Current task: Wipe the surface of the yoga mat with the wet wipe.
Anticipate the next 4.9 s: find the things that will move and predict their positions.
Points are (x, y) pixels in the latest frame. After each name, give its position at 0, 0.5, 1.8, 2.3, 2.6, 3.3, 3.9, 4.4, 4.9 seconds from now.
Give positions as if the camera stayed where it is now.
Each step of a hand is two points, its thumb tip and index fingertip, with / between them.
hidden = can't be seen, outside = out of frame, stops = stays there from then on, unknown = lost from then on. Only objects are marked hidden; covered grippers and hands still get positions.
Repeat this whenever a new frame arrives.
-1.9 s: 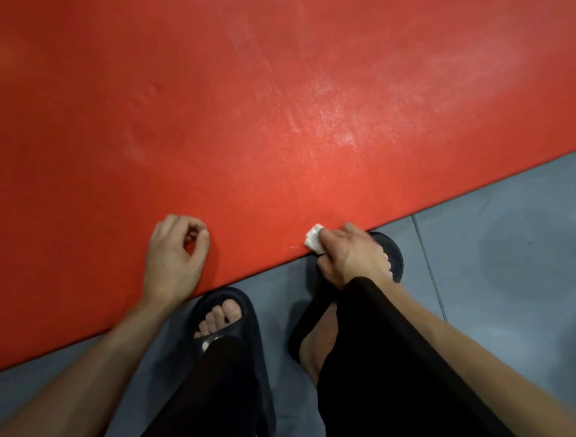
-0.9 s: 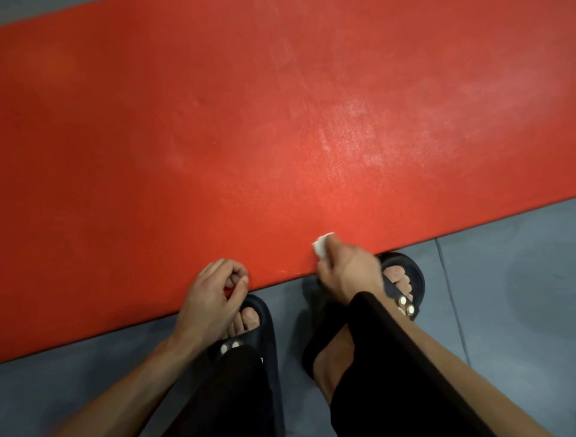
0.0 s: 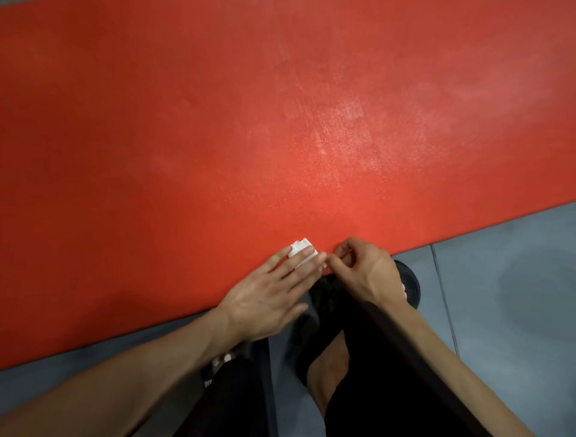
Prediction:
white wet wipe: (303, 251) (303, 238) (250, 121) (295, 217) (290, 216) (236, 123) (276, 49) (214, 43) (212, 36)
left hand: (304, 299)/(315, 258) (296, 268)/(306, 226) (253, 146)/(243, 107) (272, 233)/(281, 201) (168, 151)/(154, 121) (153, 137)/(133, 103) stops
right hand: (328, 256)/(337, 261) (338, 245)/(340, 250) (335, 234)/(336, 238) (306, 260)/(295, 222) (297, 259)/(288, 221) (240, 175)/(237, 130) (257, 90)/(279, 55) (199, 92)/(214, 50) (206, 57)/(214, 18)

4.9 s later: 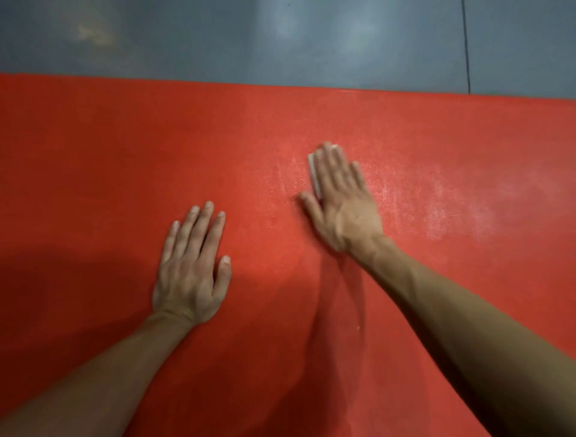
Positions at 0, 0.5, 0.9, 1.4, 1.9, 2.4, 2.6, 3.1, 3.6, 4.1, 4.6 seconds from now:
white wet wipe: (318, 169) (355, 133) (347, 131) (358, 107) (292, 90) (263, 93) (215, 101) (272, 103) (278, 106) (252, 119) (248, 224)
right hand: (305, 190)/(323, 151) (354, 147)/(373, 117) (326, 149)/(344, 116) (348, 121)/(371, 98) (301, 100)/(311, 81) (274, 108)/(275, 98) (235, 107)/(225, 88) (281, 108)/(272, 97) (288, 116)/(278, 91) (264, 136)/(252, 106) (265, 239)/(242, 209)

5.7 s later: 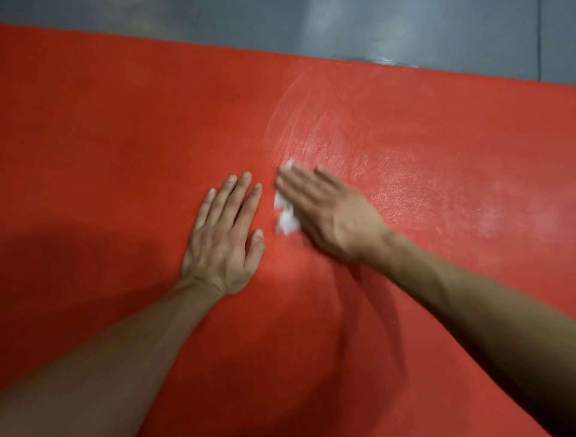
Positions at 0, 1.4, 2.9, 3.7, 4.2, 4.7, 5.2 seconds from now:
white wet wipe: (286, 207) (364, 242) (264, 296) (260, 336) (342, 303) (395, 386) (312, 401)
right hand: (298, 211)/(283, 177) (371, 258)/(384, 221) (276, 313)/(288, 271) (285, 347)/(293, 305) (308, 345)/(336, 306) (330, 387)/(363, 351) outside/(280, 384)

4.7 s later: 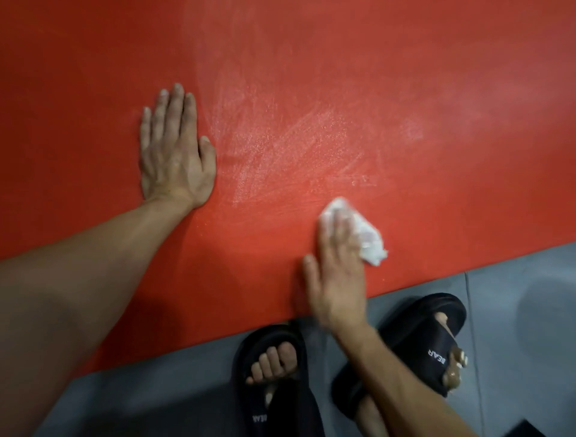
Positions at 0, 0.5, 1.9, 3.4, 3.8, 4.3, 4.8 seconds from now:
white wet wipe: (358, 231) (298, 267) (309, 314) hidden hidden hidden hidden
left hand: (203, 135)/(181, 89) (202, 136)/(181, 91) (130, 374)/(107, 323) unknown
right hand: (310, 252)/(329, 216) (255, 309)/(269, 265) (264, 343)/(276, 293) unknown

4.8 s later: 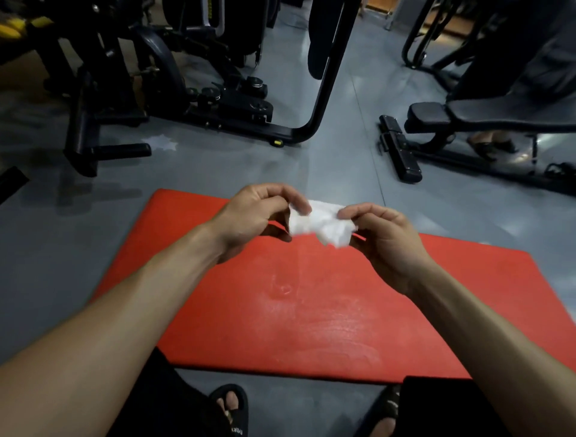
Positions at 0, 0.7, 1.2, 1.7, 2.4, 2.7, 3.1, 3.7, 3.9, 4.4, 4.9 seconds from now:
white wet wipe: (320, 223) (304, 214) (290, 257) (281, 343) (319, 349) (301, 359) (314, 352) (297, 346) (314, 355) (292, 315) (289, 290)
left hand: (285, 209)/(303, 211) (291, 213)/(299, 206) (281, 261)/(278, 265) (281, 342)/(287, 348) (262, 371)/(271, 379) (242, 354)/(252, 358) (225, 350)/(234, 351) (217, 345)/(229, 345) (239, 333)/(232, 351) (248, 331)/(230, 345) (250, 327)/(233, 339)
right hand: (349, 225)/(343, 219) (315, 220)/(313, 206) (290, 256)/(290, 259) (288, 339)/(284, 332) (316, 346)/(317, 353) (299, 355)/(304, 364) (309, 355)/(316, 357) (292, 346)/(299, 348) (313, 362)/(314, 356) (295, 316)/(293, 316) (288, 291)/(289, 288)

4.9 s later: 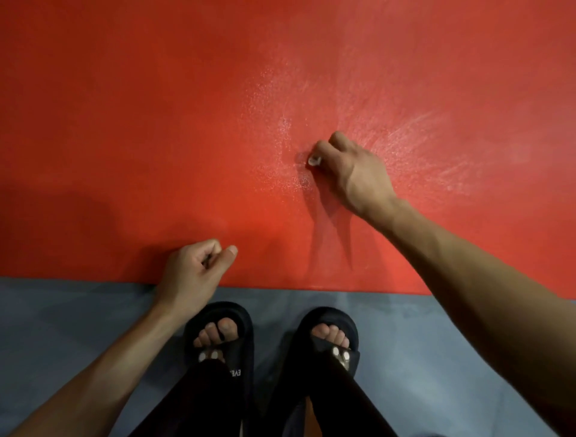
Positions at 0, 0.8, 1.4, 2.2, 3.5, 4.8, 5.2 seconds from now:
white wet wipe: (315, 160) (324, 153) (327, 89) (322, 20) outside outside outside
left hand: (234, 249)/(206, 269) (226, 160)/(212, 176) (206, 79)/(197, 44) (199, 82)/(195, 39) stops
right hand: (315, 163)/(317, 156) (322, 154)/(322, 150) (323, 87)/(325, 87) (311, 19)/(316, 23) outside outside outside

